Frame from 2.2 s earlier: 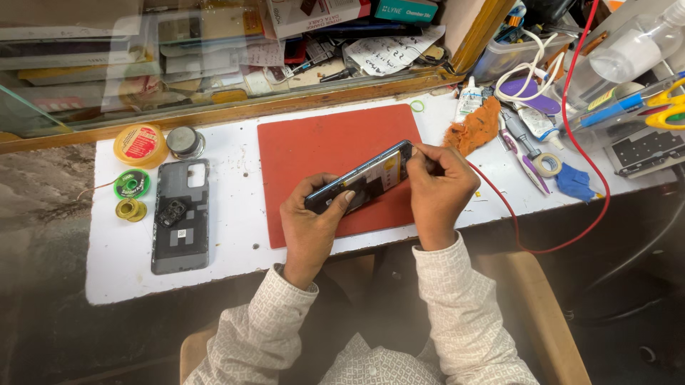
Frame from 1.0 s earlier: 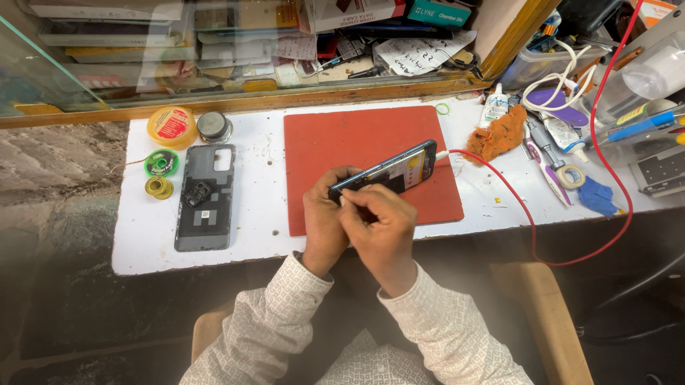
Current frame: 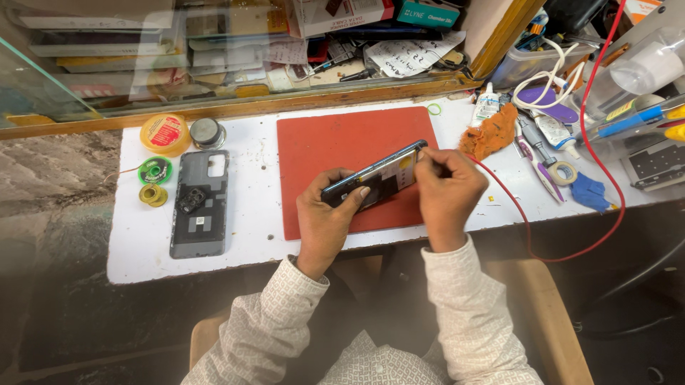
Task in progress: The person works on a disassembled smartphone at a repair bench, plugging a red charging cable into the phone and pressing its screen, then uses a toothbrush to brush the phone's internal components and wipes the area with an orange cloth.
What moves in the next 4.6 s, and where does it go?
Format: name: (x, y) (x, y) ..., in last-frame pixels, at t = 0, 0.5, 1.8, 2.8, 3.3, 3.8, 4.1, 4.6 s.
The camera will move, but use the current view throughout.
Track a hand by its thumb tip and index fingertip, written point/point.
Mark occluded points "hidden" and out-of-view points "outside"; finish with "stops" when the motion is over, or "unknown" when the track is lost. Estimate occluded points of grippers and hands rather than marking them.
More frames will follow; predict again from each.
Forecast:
smartphone with back cover removed: (376, 176) (374, 177) (374, 176) (375, 175) (375, 174) (375, 176) (382, 166) (363, 158)
red charging cable: (569, 257) (569, 257) (569, 257) (569, 257) (569, 257) (567, 257) (564, 253) (515, 218)
left hand: (365, 189)/(355, 177) (362, 190)/(353, 178) (364, 190)/(354, 178) (366, 189)/(356, 176) (362, 188)/(355, 175) (356, 187)/(345, 176) (355, 187)/(340, 175) (369, 165)/(350, 132)
right hand: (421, 155)/(422, 151) (418, 157)/(419, 154) (431, 153)/(434, 154) (379, 184)/(381, 183) (371, 192)/(372, 190) (439, 182)/(438, 176) (417, 181)/(416, 173) (382, 145)/(379, 139)

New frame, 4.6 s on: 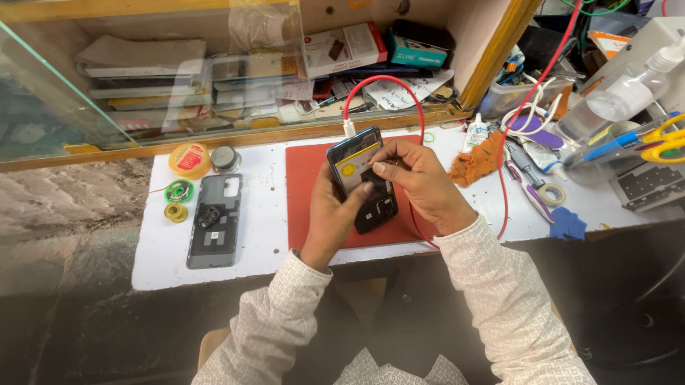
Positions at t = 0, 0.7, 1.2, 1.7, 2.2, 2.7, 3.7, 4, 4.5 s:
smartphone with back cover removed: (362, 180) (342, 180) (337, 174) stops
red charging cable: (500, 233) (471, 231) (465, 229) (468, 227) stops
left hand: (367, 186)/(350, 157) (337, 171)/(330, 153) (343, 173)/(330, 159) stops
right hand: (378, 168)/(375, 162) (341, 164)/(338, 155) (323, 165)/(319, 155) (320, 169)/(313, 163) (323, 169)/(314, 159) (326, 170)/(317, 160) stops

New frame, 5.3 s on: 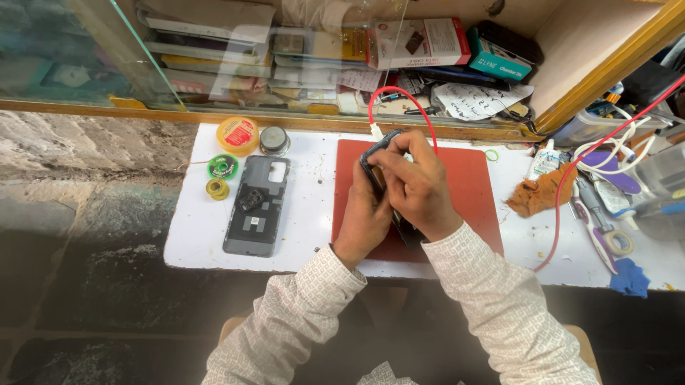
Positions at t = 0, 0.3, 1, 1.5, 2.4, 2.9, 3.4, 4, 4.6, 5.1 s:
red charging cable: (538, 268) (539, 268) (538, 270) (537, 269) (534, 271) (535, 270) (534, 270) (528, 273) (525, 272) (521, 274)
right hand: (385, 163)/(376, 155) (384, 165)/(376, 158) (383, 160)/(375, 151) (385, 165)/(376, 155) (383, 177)/(372, 163) (380, 171)/(371, 156) (380, 166)/(373, 155) (375, 171)/(374, 159) (378, 167)/(379, 157) (381, 168)/(381, 157)

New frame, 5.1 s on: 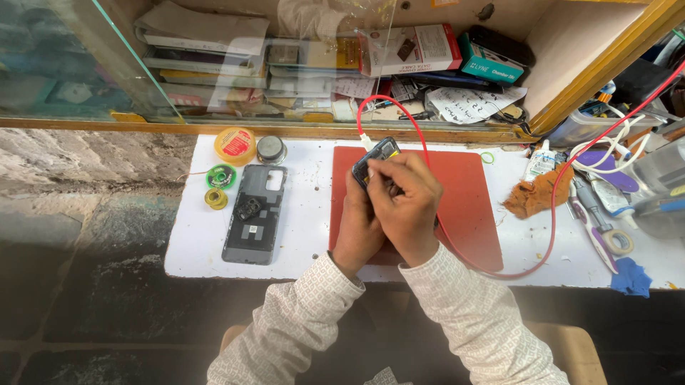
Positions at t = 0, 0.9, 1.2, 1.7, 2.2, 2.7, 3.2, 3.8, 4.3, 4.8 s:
smartphone with back cover removed: (382, 181) (382, 182) (383, 180) (394, 196) (426, 209) (440, 212) (442, 212) (450, 214) stops
red charging cable: (519, 276) (518, 277) (516, 276) (525, 273) (543, 270) (495, 274) (524, 270) (504, 274) stops
left hand: (391, 189)/(377, 168) (391, 191)/(378, 169) (392, 187)/(380, 169) (390, 186)/(377, 162) (409, 200)/(395, 176) (402, 218)/(400, 198) (403, 217)/(407, 199) (407, 221)/(417, 207) stops
right hand: (377, 174)/(376, 163) (381, 164)/(380, 157) (377, 171)/(376, 161) (454, 182)/(456, 175) (468, 264)/(467, 254) (482, 213)/(483, 203) (454, 227)/(458, 217) (409, 221)/(412, 213) (412, 219)/(416, 212) (421, 216)/(424, 211)

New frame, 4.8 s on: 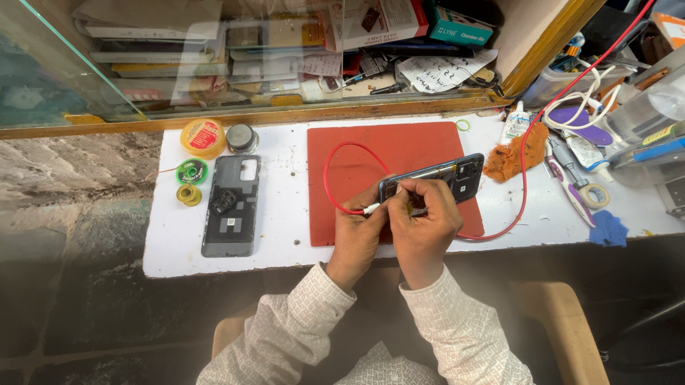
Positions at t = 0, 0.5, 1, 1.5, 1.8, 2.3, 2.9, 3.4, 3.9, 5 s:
right hand: (401, 190)/(403, 185) (392, 197)/(395, 190) (393, 196)/(395, 190) (392, 200)/(395, 193) (395, 196)/(397, 190) (435, 182)/(436, 178) (430, 182)/(433, 179) (430, 183)/(433, 181) (407, 189)/(409, 190) (422, 190)/(424, 190)

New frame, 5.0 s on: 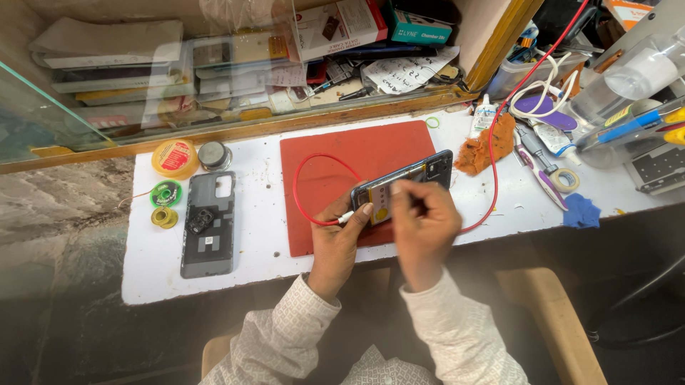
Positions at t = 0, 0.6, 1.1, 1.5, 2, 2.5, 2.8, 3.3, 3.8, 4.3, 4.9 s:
right hand: (399, 190)/(400, 189) (409, 178)/(411, 176) (411, 176)/(413, 175) (419, 173)/(422, 172) (417, 174)/(419, 172) (433, 167)/(435, 166) (417, 175)/(420, 174) (415, 176)/(418, 175) (416, 177)/(418, 175) (431, 169)/(434, 166) (443, 162)/(445, 161)

